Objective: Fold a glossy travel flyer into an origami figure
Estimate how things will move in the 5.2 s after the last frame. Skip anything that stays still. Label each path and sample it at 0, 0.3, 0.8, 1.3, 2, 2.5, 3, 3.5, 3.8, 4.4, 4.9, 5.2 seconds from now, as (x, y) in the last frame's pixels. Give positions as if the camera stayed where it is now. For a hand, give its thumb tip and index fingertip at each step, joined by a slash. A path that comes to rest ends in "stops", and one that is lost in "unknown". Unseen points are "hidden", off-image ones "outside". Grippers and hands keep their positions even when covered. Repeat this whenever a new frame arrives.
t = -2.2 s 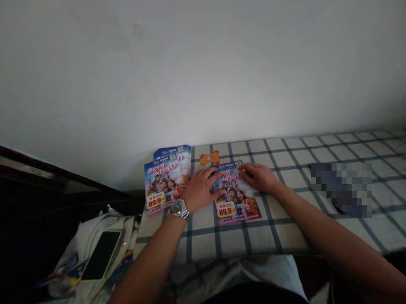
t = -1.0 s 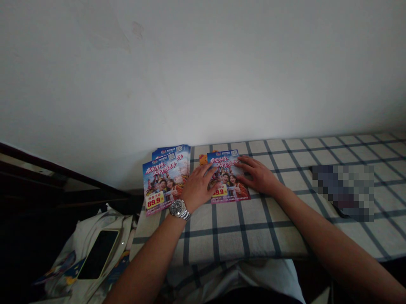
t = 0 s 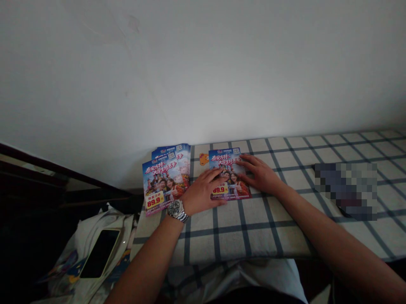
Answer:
left hand: (226, 203)/(229, 178) (227, 201)/(229, 178) (226, 198)/(230, 179) (226, 196)/(229, 179) (226, 194)/(230, 179) (225, 192)/(228, 180) (224, 186)/(223, 178) (222, 180)/(223, 169) (221, 176)/(221, 170) (220, 175)/(219, 168) (220, 175)/(222, 165) (220, 174)/(220, 162)
right hand: (240, 176)/(236, 163) (241, 177)/(236, 165) (244, 178)/(237, 172) (242, 181)/(237, 176) (245, 189)/(235, 181) (244, 186)/(238, 184) (245, 184)/(241, 180) (239, 176)/(239, 171) (236, 169)/(236, 167) (235, 167)/(235, 167) (235, 171)/(232, 159) (235, 169)/(232, 159)

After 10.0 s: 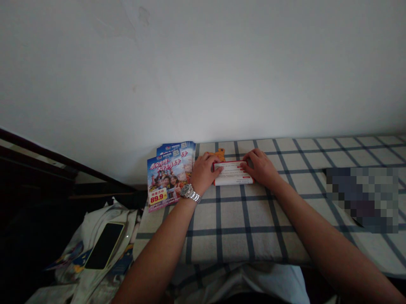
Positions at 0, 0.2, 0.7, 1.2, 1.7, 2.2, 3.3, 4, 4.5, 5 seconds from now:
left hand: (221, 168)/(220, 164) (221, 168)/(220, 163) (220, 168)/(220, 163) (221, 168)/(220, 165) (220, 168)/(220, 164) (220, 168)/(220, 164) (223, 165)/(225, 167) (229, 178)/(226, 167) (229, 178)/(226, 167) (229, 178)/(228, 169)
right hand: (243, 164)/(244, 161) (243, 164)/(244, 161) (243, 164)/(244, 161) (243, 164)/(244, 161) (242, 164)/(244, 162) (242, 164)/(242, 162) (242, 164)/(241, 166) (240, 169)/(239, 166) (241, 173)/(239, 166) (241, 173)/(239, 169)

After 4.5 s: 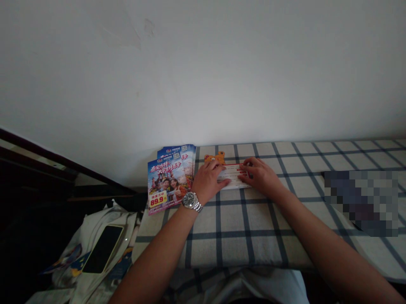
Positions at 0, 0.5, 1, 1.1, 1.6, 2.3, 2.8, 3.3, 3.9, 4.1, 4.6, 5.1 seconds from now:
left hand: (229, 181)/(226, 170) (229, 181)/(228, 172) (230, 183)/(229, 172) (230, 184)/(229, 172) (230, 185)/(229, 172) (230, 188)/(229, 172) (234, 189)/(229, 172) (233, 189)/(229, 171) (233, 189)/(228, 171) (233, 189)/(228, 171) (233, 189)/(229, 171) (234, 184)/(230, 168)
right hand: (241, 176)/(238, 169) (241, 176)/(239, 171) (238, 181)/(237, 172) (239, 182)/(237, 171) (238, 185)/(237, 172) (238, 187)/(237, 172) (239, 187)/(237, 170) (244, 186)/(239, 169) (250, 188)/(240, 169) (250, 187)/(240, 169) (241, 185)/(236, 169) (239, 184)/(234, 170)

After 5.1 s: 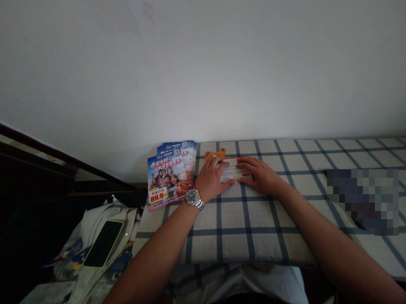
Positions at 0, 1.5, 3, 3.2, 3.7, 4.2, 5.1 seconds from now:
left hand: (235, 181)/(231, 165) (225, 182)/(233, 167) (232, 182)/(235, 172) (234, 182)/(235, 171) (235, 183)/(237, 170) stops
right hand: (240, 181)/(235, 167) (244, 178)/(238, 165) (246, 171)/(242, 167) (245, 172)/(241, 167) (244, 169)/(240, 167) (244, 172)/(244, 172) (248, 189)/(245, 177)

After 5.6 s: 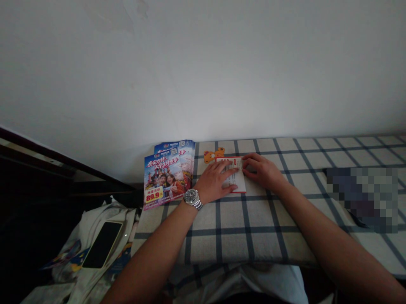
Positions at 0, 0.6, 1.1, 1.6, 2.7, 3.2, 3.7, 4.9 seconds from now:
left hand: (236, 187)/(239, 171) (237, 188)/(239, 171) (237, 188)/(239, 171) (237, 186)/(238, 169) (233, 192)/(233, 177) (231, 189)/(233, 175) (229, 189)/(233, 175) (229, 176)/(229, 167)
right hand: (245, 170)/(245, 170) (243, 161)/(243, 162) (242, 155)/(243, 155) (241, 160)/(240, 158) (239, 171)/(237, 167) (243, 180)/(237, 173) (245, 184)/(241, 180) (247, 173)/(245, 175)

